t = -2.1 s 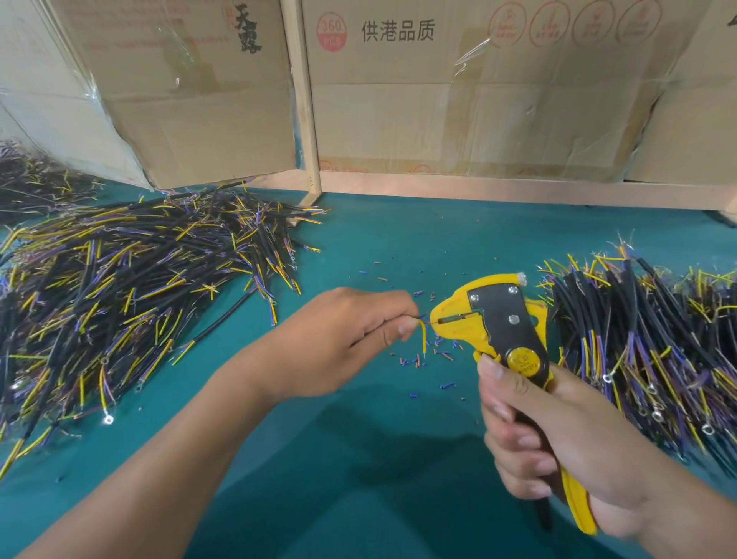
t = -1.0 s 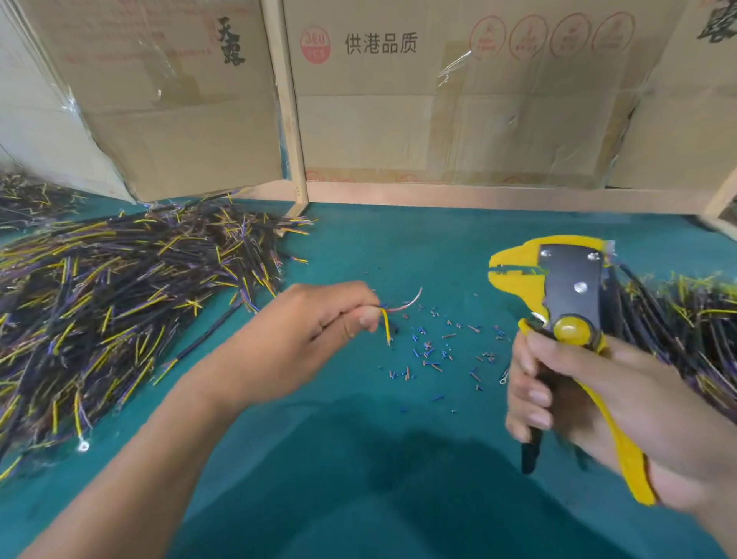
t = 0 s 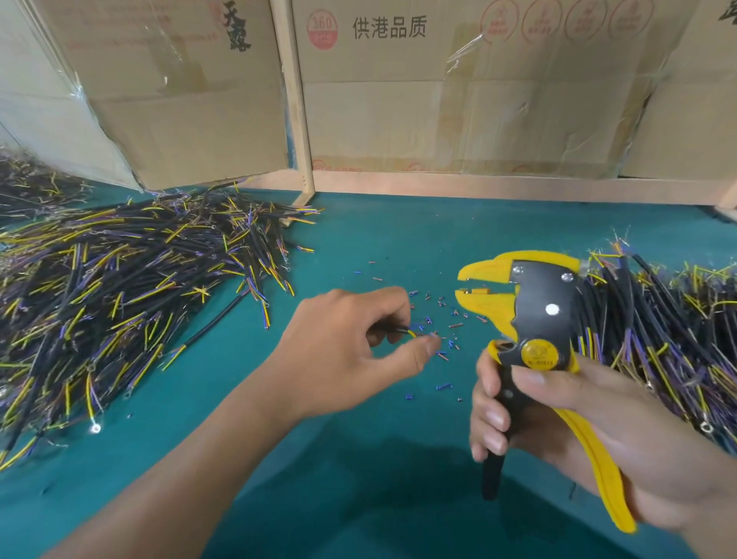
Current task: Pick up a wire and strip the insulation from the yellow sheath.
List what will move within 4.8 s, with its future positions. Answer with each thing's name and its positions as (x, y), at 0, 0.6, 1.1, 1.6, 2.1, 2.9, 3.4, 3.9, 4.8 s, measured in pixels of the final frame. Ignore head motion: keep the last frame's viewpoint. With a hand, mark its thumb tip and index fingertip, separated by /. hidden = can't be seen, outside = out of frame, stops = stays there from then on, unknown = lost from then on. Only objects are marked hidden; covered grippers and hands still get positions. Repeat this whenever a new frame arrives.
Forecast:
yellow and black wire stripper: hidden hidden hidden hidden (513, 375) (527, 368) (531, 366) (551, 351) (516, 385)
short black wire with colored leads: hidden hidden hidden hidden (404, 340) (398, 330) (389, 328) (361, 299) (403, 320)

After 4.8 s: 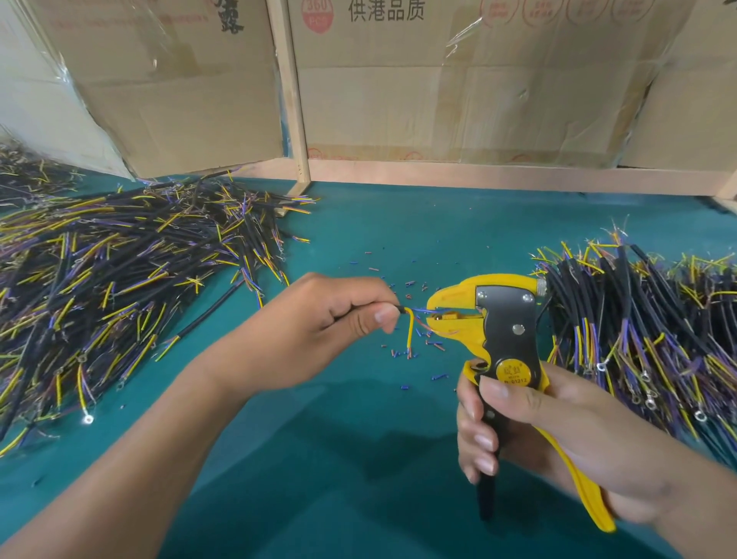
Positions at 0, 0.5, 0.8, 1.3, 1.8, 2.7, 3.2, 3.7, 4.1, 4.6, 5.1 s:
yellow and black wire stripper: (512, 373) (515, 374) (516, 375) (517, 365) (515, 370) (654, 272) (526, 326) (520, 331) (522, 328) (521, 341) (520, 331)
short black wire with colored leads: (398, 309) (401, 312) (409, 316) (403, 324) (389, 327) (271, 243) (383, 305) (388, 288) (400, 268) (572, 268) hidden
left hand: (395, 301)/(388, 328) (397, 303)/(392, 329) (410, 310)/(410, 321) (404, 315)/(398, 334) (397, 319)/(386, 347) (281, 241)/(274, 285) (383, 300)/(372, 315) (388, 285)/(369, 322) (407, 260)/(353, 310) (591, 222)/(609, 253) (583, 202)/(563, 226)
right hand: (477, 391)/(474, 421) (467, 386)/(489, 424) (463, 388)/(494, 431) (470, 381)/(511, 425) (469, 397)/(522, 432) (582, 295)/(605, 340) (492, 337)/(473, 351) (489, 349)/(461, 366) (486, 339)/(475, 356) (490, 332)/(480, 353) (489, 338)/(472, 354)

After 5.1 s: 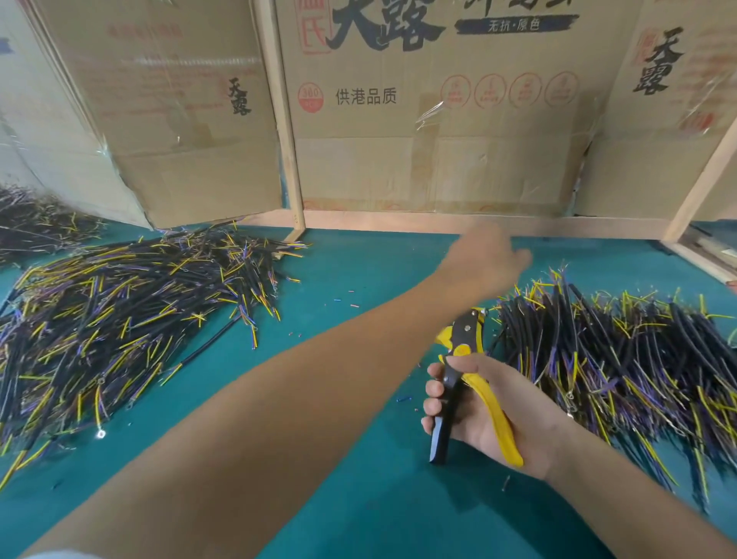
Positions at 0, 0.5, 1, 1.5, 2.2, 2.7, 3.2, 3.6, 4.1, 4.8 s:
short black wire with colored leads: hidden hidden (253, 266) (349, 320) (373, 361) (342, 401) (358, 345) (347, 348) (344, 354) (347, 342)
left hand: (515, 252)/(496, 271) (248, 301)/(229, 297) (249, 252)/(266, 254) (346, 285)/(347, 293) (368, 306)/(367, 289) (336, 409)/(353, 394) (363, 352)/(356, 347) (365, 313)/(374, 309) (370, 315)/(379, 299) (376, 328)/(366, 324)

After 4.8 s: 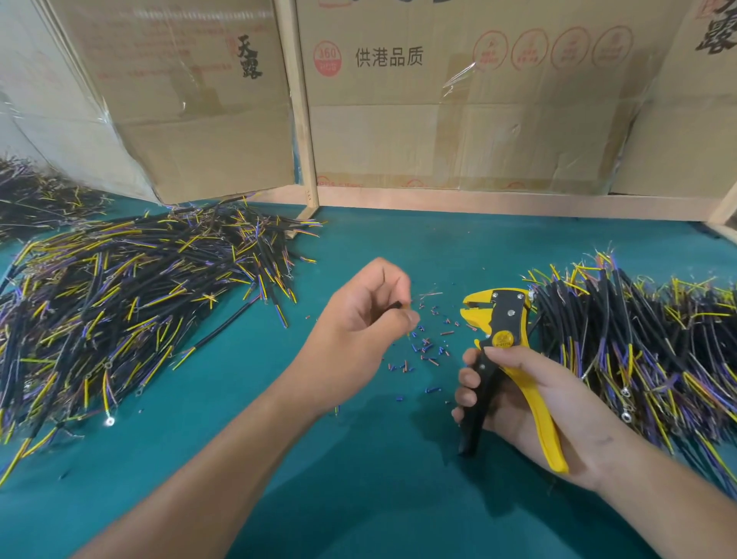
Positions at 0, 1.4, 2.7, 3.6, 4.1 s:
yellow and black wire stripper: (502, 343) (490, 370) (502, 375) (537, 331) (505, 352)
short black wire with colored leads: (378, 328) (387, 326) (407, 327) (363, 297) (399, 317)
left hand: (410, 314)/(400, 309) (406, 315)/(422, 302) (429, 332)/(434, 298) (388, 293)/(392, 270) (418, 313)/(427, 310)
right hand: (477, 355)/(456, 362) (465, 398)/(442, 397) (463, 385)/(466, 420) (509, 331)/(496, 364) (478, 357)/(451, 380)

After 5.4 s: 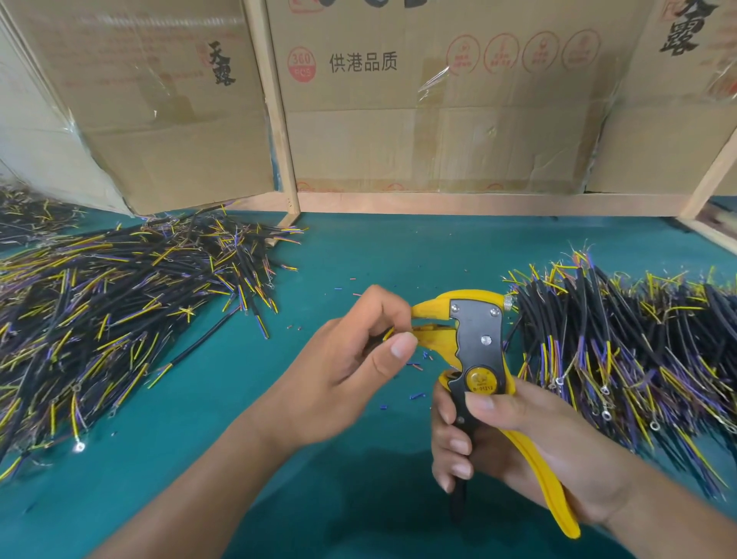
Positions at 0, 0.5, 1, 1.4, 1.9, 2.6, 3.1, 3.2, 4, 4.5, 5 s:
yellow and black wire stripper: (481, 382) (482, 387) (482, 394) (490, 382) (529, 336) (497, 339) (500, 347) (501, 352) (489, 374) (483, 370) (477, 366)
short black wire with colored leads: (382, 338) (398, 333) (396, 343) (391, 342) (350, 290) (346, 306) (444, 288) (476, 281) (566, 295) hidden hidden
left hand: (412, 329)/(402, 335) (399, 316)/(395, 333) (393, 310)/(392, 336) (388, 303)/(388, 334) (340, 278)/(351, 300) (367, 297)/(375, 301) (488, 287)/(501, 292) (525, 285)/(518, 303) (543, 236)/(563, 228) (561, 307)/(551, 319) (478, 252)/(466, 265)

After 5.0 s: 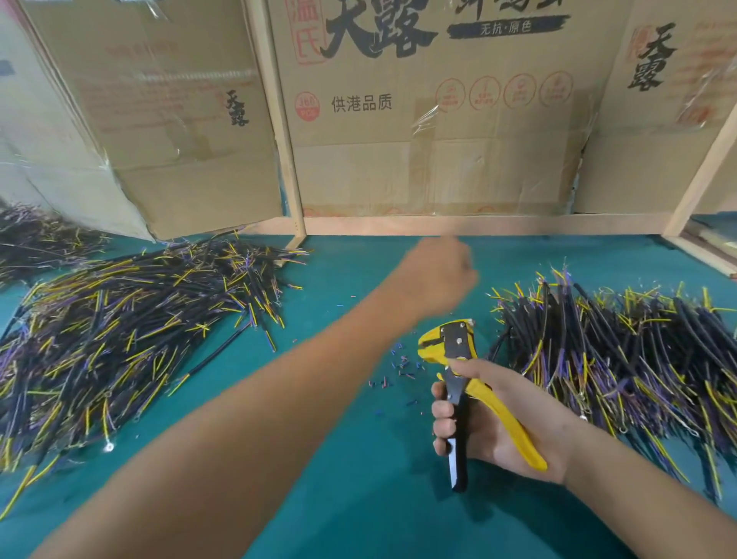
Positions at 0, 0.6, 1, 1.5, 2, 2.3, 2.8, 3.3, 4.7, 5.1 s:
short black wire with colored leads: hidden hidden (244, 267) (348, 282) (356, 291) (338, 287) (406, 345) (361, 338) stops
left hand: (462, 271)/(452, 283) (262, 291)/(259, 291) (248, 268)/(251, 265) (366, 305)/(363, 303) (378, 311)/(377, 305) (369, 304)/(378, 313) (377, 321)/(407, 314) (381, 308)/(368, 308) (383, 311)/(383, 316) (381, 307)/(384, 307)

